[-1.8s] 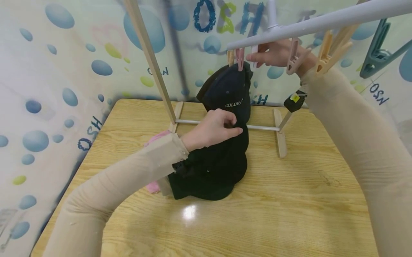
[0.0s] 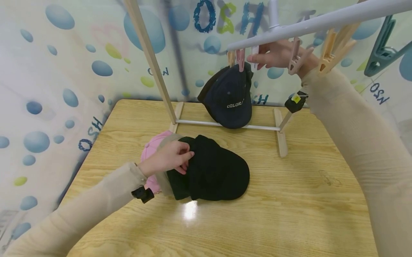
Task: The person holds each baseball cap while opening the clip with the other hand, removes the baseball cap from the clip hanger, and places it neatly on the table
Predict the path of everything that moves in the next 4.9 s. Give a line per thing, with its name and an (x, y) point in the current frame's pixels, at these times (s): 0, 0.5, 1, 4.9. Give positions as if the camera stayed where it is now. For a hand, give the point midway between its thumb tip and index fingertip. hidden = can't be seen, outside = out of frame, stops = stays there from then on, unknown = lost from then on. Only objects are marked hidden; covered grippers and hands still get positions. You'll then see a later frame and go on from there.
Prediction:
left hand: (186, 157) (182, 152) (182, 154) (230, 79)

